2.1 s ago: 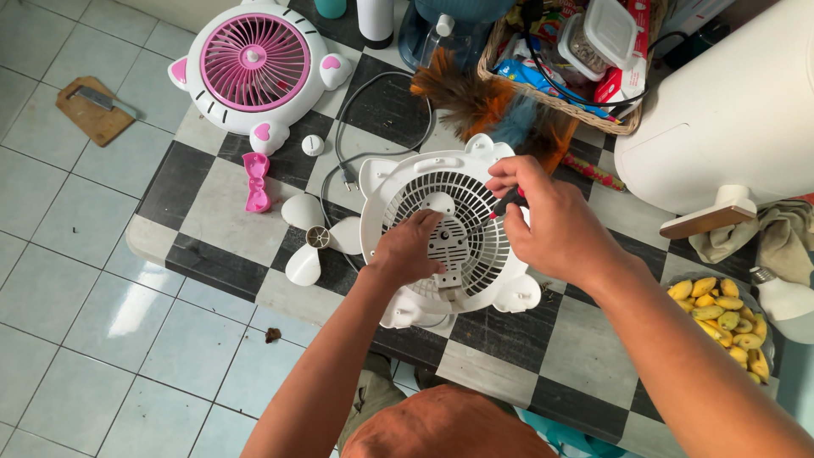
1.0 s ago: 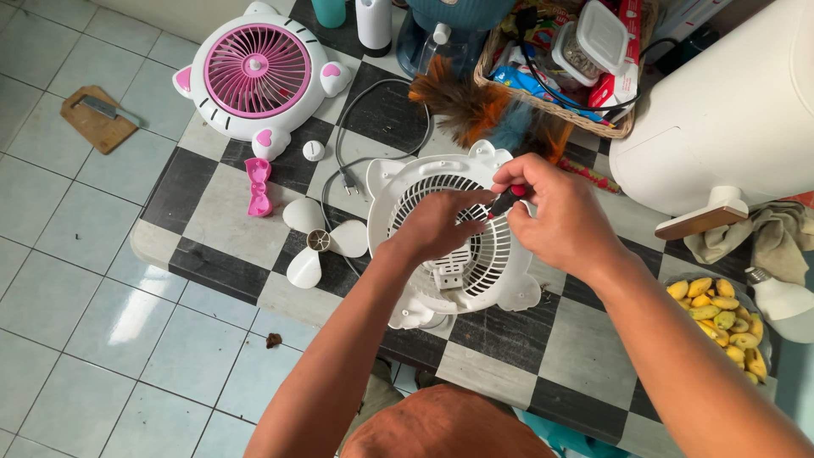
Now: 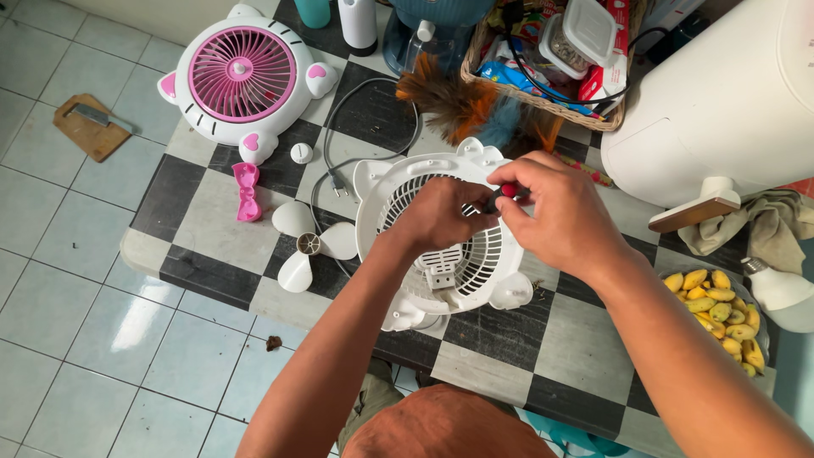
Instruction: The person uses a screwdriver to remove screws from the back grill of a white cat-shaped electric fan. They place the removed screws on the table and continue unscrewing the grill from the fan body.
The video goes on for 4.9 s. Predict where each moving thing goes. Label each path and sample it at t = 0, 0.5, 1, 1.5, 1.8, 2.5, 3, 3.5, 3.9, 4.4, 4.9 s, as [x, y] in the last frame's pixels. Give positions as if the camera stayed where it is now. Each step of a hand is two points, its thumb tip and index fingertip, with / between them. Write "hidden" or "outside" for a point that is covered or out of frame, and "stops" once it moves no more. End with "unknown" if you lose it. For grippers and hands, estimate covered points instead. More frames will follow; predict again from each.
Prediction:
left hand: [495, 225]/[491, 203] [495, 225]/[492, 203] [494, 226]/[489, 200] [491, 225]/[494, 197] [490, 223]/[491, 202] [488, 225]/[480, 211] [485, 227]/[470, 214] [440, 214]/[455, 201] [441, 248]/[455, 230] [433, 259]/[440, 223] [430, 262]/[428, 216]
right hand: [498, 202]/[493, 181] [495, 202]/[502, 178] [493, 199]/[504, 180] [501, 201]/[501, 180] [495, 200]/[505, 181] [491, 198]/[505, 177] [488, 203]/[499, 184] [509, 201]/[506, 172] [497, 206]/[495, 177] stops

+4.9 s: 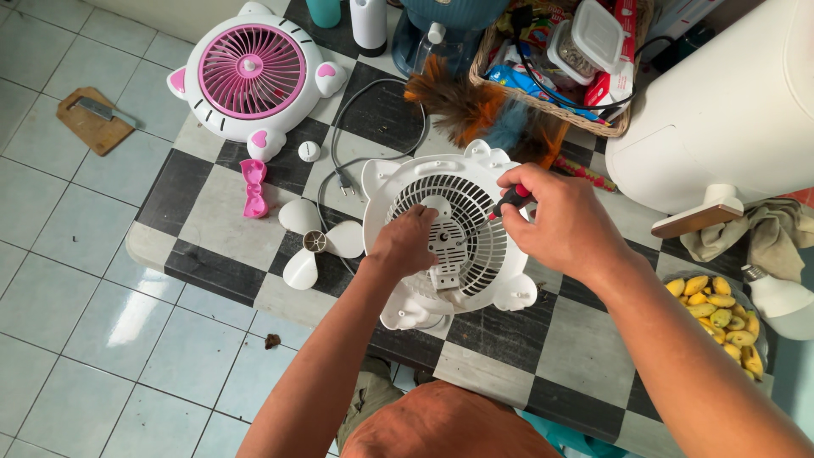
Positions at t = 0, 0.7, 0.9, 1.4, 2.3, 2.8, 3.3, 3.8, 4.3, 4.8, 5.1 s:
red and black screwdriver: [506, 201] [505, 201] [506, 204] [502, 207] [501, 209] [511, 206] [541, 188] [547, 191] [551, 190] [553, 197] [554, 200]
left hand: [433, 262]/[432, 216] [432, 262]/[431, 216] [432, 261]/[432, 216] [433, 261]/[433, 217] [485, 236]/[486, 222] [452, 228]/[471, 212] [453, 246]/[463, 246] [454, 240]/[460, 232] [455, 247]/[459, 243] [460, 236]/[459, 232] [460, 239]/[456, 230]
right hand: [503, 211]/[504, 183] [500, 211]/[501, 183] [500, 212]/[501, 184] [507, 221]/[508, 196] [508, 217]/[498, 198] [515, 213]/[511, 197] [547, 190]/[544, 170] [553, 193]/[552, 174] [555, 194]/[556, 173] [557, 199]/[556, 180] [557, 201]/[556, 183]

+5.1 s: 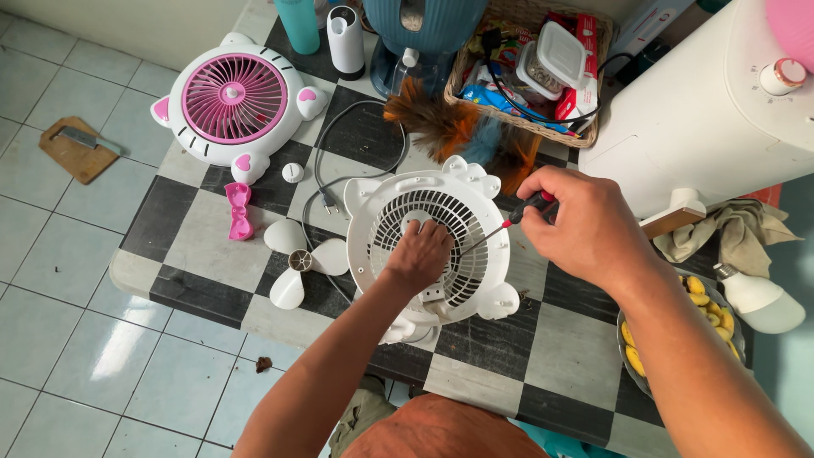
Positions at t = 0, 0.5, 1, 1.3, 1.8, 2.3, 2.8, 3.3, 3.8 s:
red and black screwdriver: [521, 211] [521, 214] [525, 212] [521, 212] [521, 213] [520, 216] [525, 215] [511, 213] [497, 208]
small metal screw: hidden hidden hidden hidden hidden hidden hidden [420, 229] [354, 229]
left hand: [443, 253]/[438, 245] [439, 253]/[438, 239] [442, 233]/[436, 236] [420, 258]/[435, 261] [439, 251]/[444, 248] [440, 257]/[437, 246] [432, 244]/[433, 242] [423, 230]/[424, 225] [357, 233]/[357, 229]
right hand: [524, 212]/[523, 196] [524, 213]/[524, 195] [527, 211]/[529, 191] [522, 212]/[522, 195] [522, 213]/[522, 195] [522, 216]/[522, 198] [527, 213]/[529, 194] [515, 213]/[514, 195] [500, 204]/[501, 185]

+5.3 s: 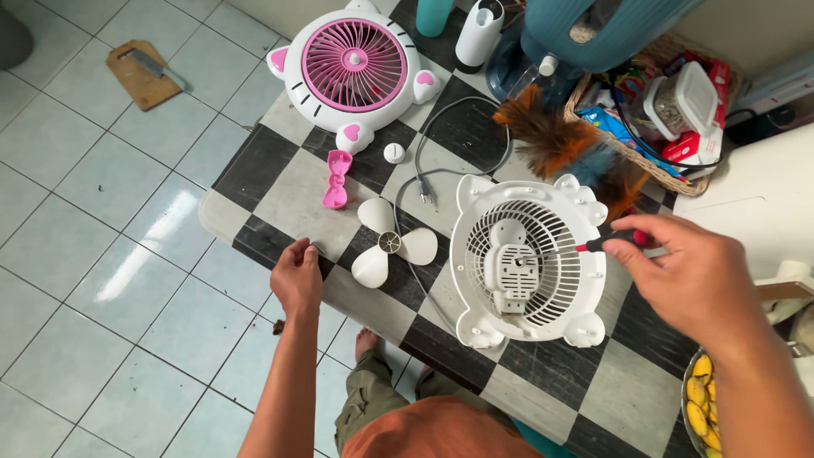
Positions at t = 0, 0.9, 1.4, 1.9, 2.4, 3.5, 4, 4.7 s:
red and black screwdriver: [603, 243] [568, 258] [562, 259] [560, 266] [539, 261] [533, 259] [528, 264] [528, 258]
left hand: [310, 248]/[306, 241] [301, 256]/[301, 245] [301, 257]/[299, 248] [471, 283]/[473, 263] [548, 349]/[514, 296] [519, 270]/[519, 261] [519, 275]/[521, 260] [517, 270]/[517, 253]
right hand: [611, 248]/[623, 222] [568, 265]/[577, 243] [561, 270]/[566, 246] [548, 275]/[565, 259] [526, 273]/[539, 258] [524, 278]/[538, 242] [523, 268]/[538, 259] [529, 269]/[534, 250]

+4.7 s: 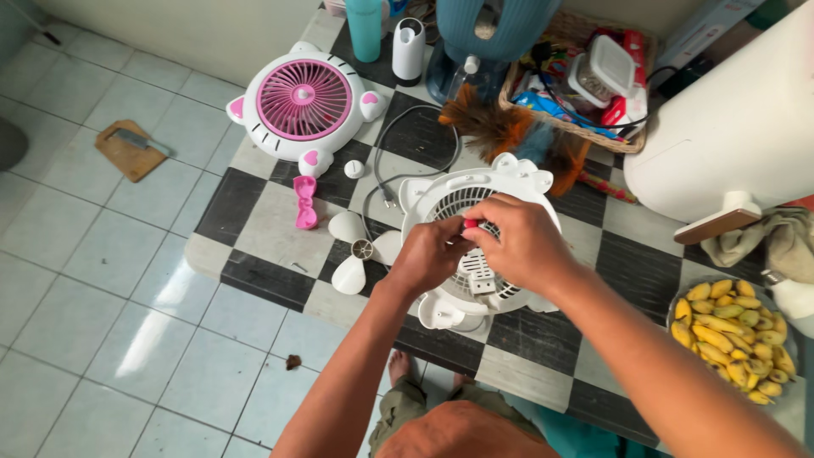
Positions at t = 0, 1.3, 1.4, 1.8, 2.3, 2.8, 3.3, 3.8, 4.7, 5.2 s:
right hand: [465, 233]/[467, 216] [462, 233]/[479, 219] [462, 229]/[470, 215] [463, 224]/[478, 214] [468, 225]/[473, 209] [482, 228]/[464, 210] [469, 228]/[480, 205] [467, 222]/[480, 212] [478, 218]/[464, 199] [478, 218]/[460, 204]

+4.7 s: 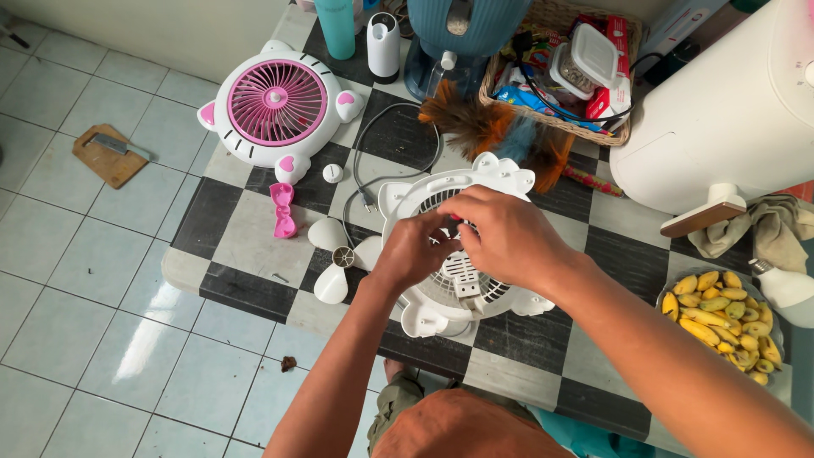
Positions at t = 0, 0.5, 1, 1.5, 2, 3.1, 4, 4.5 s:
right hand: [457, 228]/[443, 209] [457, 228]/[439, 214] [453, 227]/[448, 204] [452, 226]/[452, 202] [442, 229]/[449, 201] [446, 227]/[460, 211] [461, 225]/[453, 200] [462, 228]/[452, 205]

